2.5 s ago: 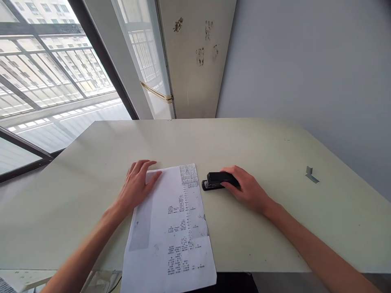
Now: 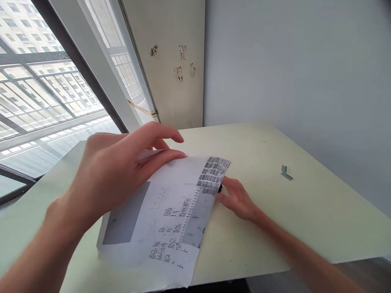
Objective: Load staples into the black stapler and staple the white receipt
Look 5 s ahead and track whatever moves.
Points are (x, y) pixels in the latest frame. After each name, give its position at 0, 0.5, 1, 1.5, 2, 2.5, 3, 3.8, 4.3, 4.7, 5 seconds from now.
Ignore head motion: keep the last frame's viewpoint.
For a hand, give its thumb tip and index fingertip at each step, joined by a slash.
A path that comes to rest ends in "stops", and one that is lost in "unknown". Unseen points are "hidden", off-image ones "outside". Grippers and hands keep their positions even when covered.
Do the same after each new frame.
white printed receipt paper: (164, 218) (198, 214) (226, 179) (227, 173) (241, 182) (243, 190) (247, 190) stops
black stapler with orange button: (220, 189) (204, 190) (188, 190) (198, 189) (173, 176) (173, 177) (180, 181) (186, 188) stops
left hand: (183, 151)/(177, 144) (182, 145)/(177, 145) (189, 180)/(194, 179) (198, 198)/(197, 185) (168, 183)/(163, 185) (168, 184)/(164, 185) (175, 189)/(171, 191) (178, 199)/(180, 185) (148, 169)/(152, 171) (146, 167)/(148, 172) (155, 170)/(159, 176)
right hand: (216, 195)/(203, 190) (225, 165)/(219, 168) (242, 157)/(248, 151) (238, 164)/(242, 155) (245, 163)/(246, 151) (238, 166)/(242, 157) (239, 169)/(241, 158) (206, 184)/(201, 183) (204, 184)/(201, 184) (204, 184)/(200, 184) (200, 194)/(197, 184)

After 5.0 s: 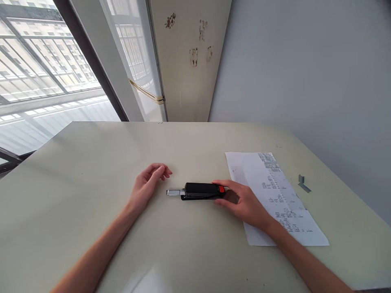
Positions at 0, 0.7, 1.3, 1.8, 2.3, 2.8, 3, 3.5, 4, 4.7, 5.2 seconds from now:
black stapler with orange button: (203, 191) (209, 191) (212, 186) (212, 184) (209, 187) (207, 188) (207, 188) (207, 188) (207, 188) (207, 188) (191, 178)
short staple strip: hidden hidden (174, 184) (178, 194) (184, 205) (191, 220) (194, 222) (202, 229) (277, 176) (312, 199) (312, 199)
left hand: (165, 166)/(168, 172) (170, 166)/(184, 173) (170, 173)/(176, 172) (181, 181)/(179, 168) (191, 196)/(193, 178) (183, 190)/(201, 197) (185, 190)/(206, 196) (197, 198)/(219, 201) (193, 192)/(210, 206) (193, 194)/(201, 203) (194, 198)/(200, 208)
right hand: (216, 198)/(212, 186) (221, 195)/(213, 190) (225, 191)/(217, 184) (222, 192)/(220, 179) (219, 196)/(219, 183) (218, 206)/(217, 189) (209, 232)/(206, 210) (204, 237)/(202, 223) (275, 183)/(277, 175) (276, 203)/(276, 189) (201, 181)/(206, 183)

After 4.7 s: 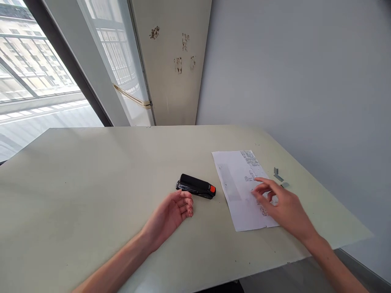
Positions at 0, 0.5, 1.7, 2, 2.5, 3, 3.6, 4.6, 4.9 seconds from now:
white printed receipt paper: (246, 189) (246, 189) (246, 189) (246, 189) (246, 189) (237, 180) (179, 214) (123, 229) (124, 228)
black stapler with orange button: (196, 186) (181, 178) (137, 147) stops
left hand: (183, 191)/(191, 199) (185, 195)/(191, 204) (181, 191)/(187, 205) (175, 186)/(181, 196) (177, 184)/(182, 194) (178, 185)/(184, 195) (175, 196)/(176, 189) (122, 203)/(127, 193) (119, 195)/(123, 197)
right hand: (255, 192)/(255, 182) (190, 181)/(195, 182) (148, 148)/(152, 142) (171, 166)/(170, 158) (272, 179)/(286, 167) (255, 173)/(255, 164) (201, 194)/(198, 176) (160, 149)/(156, 148) (163, 139)/(158, 142)

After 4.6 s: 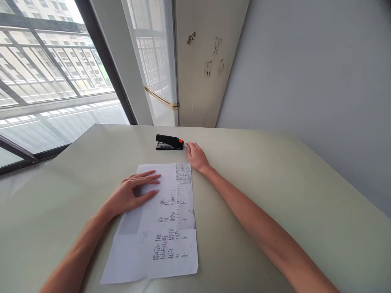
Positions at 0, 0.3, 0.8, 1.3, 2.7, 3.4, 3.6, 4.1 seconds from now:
black stapler with orange button: (169, 142) (169, 142) (169, 142) (169, 142) (164, 149) (230, 183) (231, 185) (231, 188)
left hand: (158, 194)/(160, 185) (155, 186)/(157, 188) (136, 169)/(139, 174) (132, 168)/(131, 169) (141, 172)/(139, 176) (153, 181)/(148, 175) (153, 181)/(147, 175) (157, 180)/(147, 172)
right hand: (188, 147)/(183, 145) (191, 137)/(186, 140) (196, 139)/(192, 141) (188, 144)/(187, 141) (175, 151)/(168, 148) (244, 187)/(240, 179) (246, 188)/(242, 181) (249, 187)/(242, 185)

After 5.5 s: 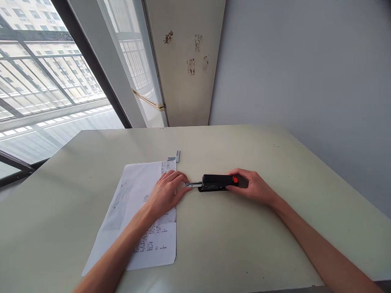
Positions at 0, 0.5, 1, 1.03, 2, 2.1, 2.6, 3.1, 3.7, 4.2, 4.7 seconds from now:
black stapler with orange button: (219, 182) (221, 182) (221, 182) (221, 182) (221, 183) (221, 182) (221, 182) (221, 182) (218, 184) (212, 194) (210, 196)
long staple strip: (178, 154) (179, 153) (189, 149) (190, 149) (192, 179) (194, 180) (195, 183) (196, 184) (193, 194) hidden hidden
left hand: (191, 187)/(189, 186) (181, 155)/(177, 153) (190, 149)/(188, 151) (191, 149)/(189, 151) (192, 181)/(195, 177) (192, 183)/(197, 179) (192, 186)/(197, 182) (193, 186)/(196, 183) (190, 195)/(190, 194) (199, 204)/(194, 198) (199, 201)/(192, 200)
right hand: (227, 186)/(227, 182) (228, 188)/(229, 181) (228, 186)/(228, 180) (228, 186)/(228, 180) (228, 187)/(227, 181) (228, 187)/(227, 181) (227, 187)/(227, 181) (227, 187)/(226, 181) (225, 186)/(222, 181) (220, 195)/(216, 189) (218, 197)/(214, 192)

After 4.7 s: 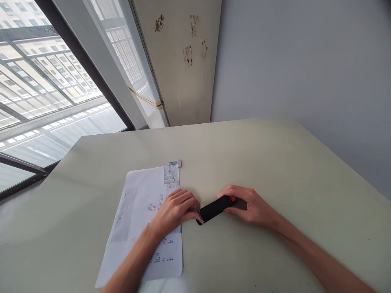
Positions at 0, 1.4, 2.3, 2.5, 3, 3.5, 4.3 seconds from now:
white printed receipt paper: (147, 221) (164, 239) (192, 242) (201, 241) (198, 247) stops
black stapler with orange button: (216, 208) (218, 205) (228, 193) (229, 195) (228, 197) (218, 201) (216, 201)
left hand: (205, 216)/(197, 211) (167, 181)/(162, 188) (186, 181)/(180, 189) (190, 181)/(186, 186) (206, 219)/(205, 195) (208, 225)/(207, 195) (207, 222)/(207, 194)
right hand: (224, 209)/(220, 203) (225, 207)/(222, 201) (233, 197)/(232, 191) (234, 199)/(232, 193) (230, 182)/(226, 177) (206, 185)/(204, 175) (205, 186)/(204, 178)

